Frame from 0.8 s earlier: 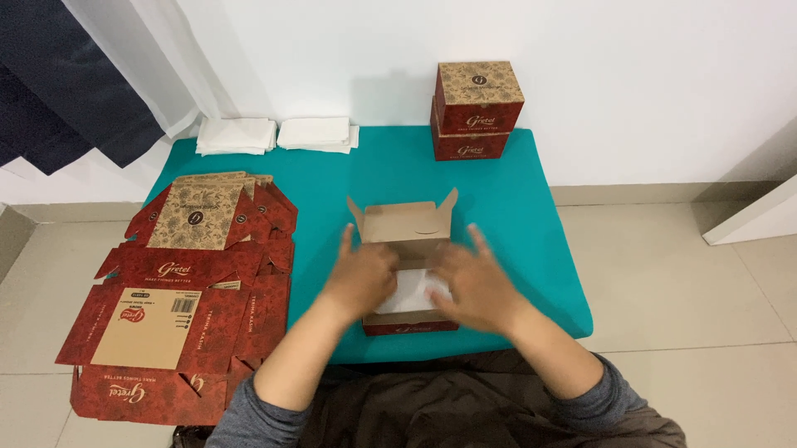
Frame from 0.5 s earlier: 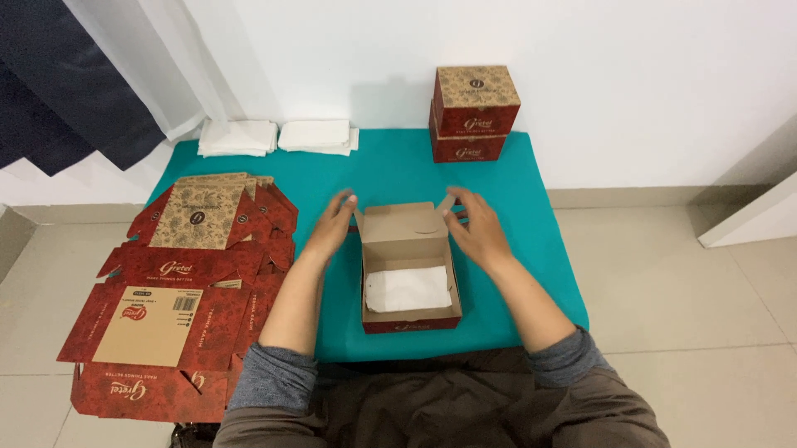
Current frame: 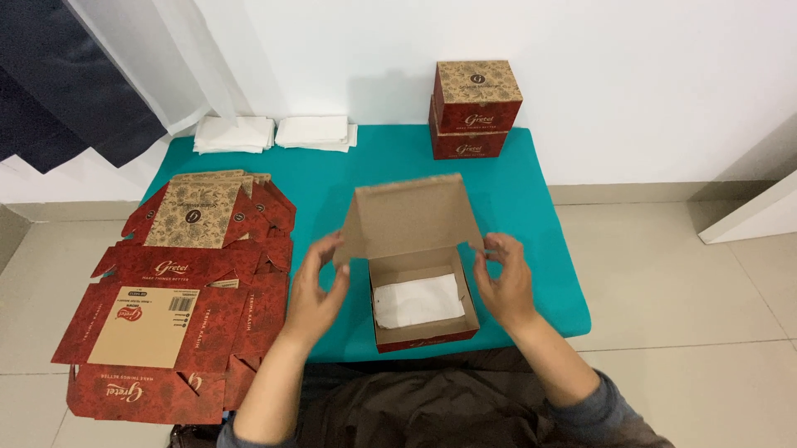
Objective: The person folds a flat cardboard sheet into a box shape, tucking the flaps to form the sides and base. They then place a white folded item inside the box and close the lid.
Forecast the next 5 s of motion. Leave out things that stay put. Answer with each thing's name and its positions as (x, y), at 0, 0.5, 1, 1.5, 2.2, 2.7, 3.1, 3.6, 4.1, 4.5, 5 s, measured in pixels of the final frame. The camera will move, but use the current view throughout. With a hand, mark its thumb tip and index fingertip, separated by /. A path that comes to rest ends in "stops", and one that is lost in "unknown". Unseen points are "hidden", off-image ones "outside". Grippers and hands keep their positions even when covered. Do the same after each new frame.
red cardboard box with tan floral lid: (417, 274) (419, 296) (419, 293) (416, 292) (412, 291) (409, 295) (412, 294) (427, 288) (437, 285) (451, 274) (454, 273)
left hand: (347, 266)/(345, 238) (366, 313)/(369, 301) (368, 307)/(355, 268) (366, 304)/(365, 266) (364, 306)/(362, 267) (365, 301)/(353, 261) (363, 303)/(356, 267) (389, 324)/(364, 275) (400, 336)/(386, 289) (400, 318)/(378, 276) (408, 295)/(401, 267)
right hand: (482, 256)/(489, 238) (471, 294)/(477, 262) (464, 298)/(471, 257) (465, 304)/(467, 262) (463, 282)/(459, 249) (455, 289)/(457, 259) (463, 308)/(460, 272) (506, 305)/(510, 291) (395, 339)/(402, 317) (434, 310)/(436, 307) (433, 307)/(440, 311)

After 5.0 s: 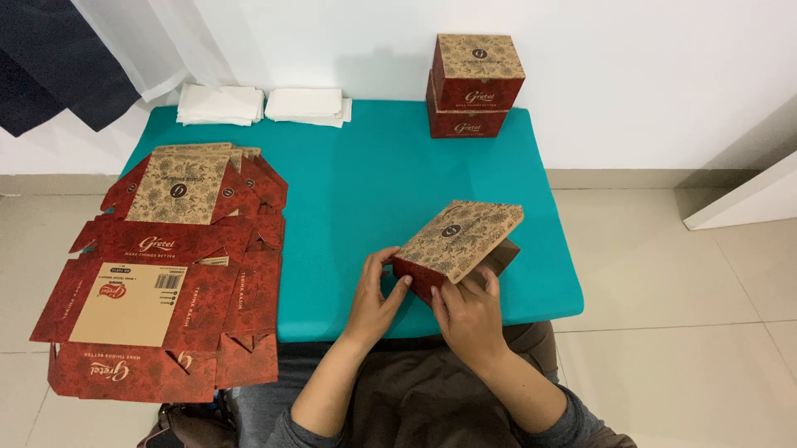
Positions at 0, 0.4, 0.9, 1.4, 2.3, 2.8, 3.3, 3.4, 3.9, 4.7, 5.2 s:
red cardboard box with tan floral lid: (453, 255) (458, 257) (459, 258) (441, 245) (437, 243) (432, 240) (430, 238) (430, 237) (429, 238) (471, 169) (505, 57)
left hand: (407, 276)/(400, 248) (408, 280)/(402, 250) (456, 326)/(437, 279) (408, 295)/(404, 256) (412, 283)/(400, 251) (408, 275)/(397, 250) (407, 275)/(401, 256) (406, 276)/(405, 256) (404, 279)/(407, 258) (429, 248)/(415, 206) (422, 207)/(415, 167)
right hand: (432, 289)/(439, 292) (432, 304)/(445, 303) (505, 270)/(515, 241) (488, 274)/(492, 239) (482, 271)/(489, 245) (471, 267)/(476, 247) (474, 261)/(473, 250) (473, 265)/(472, 252) (472, 267)/(470, 254) (522, 186)/(516, 178) (553, 61)/(545, 66)

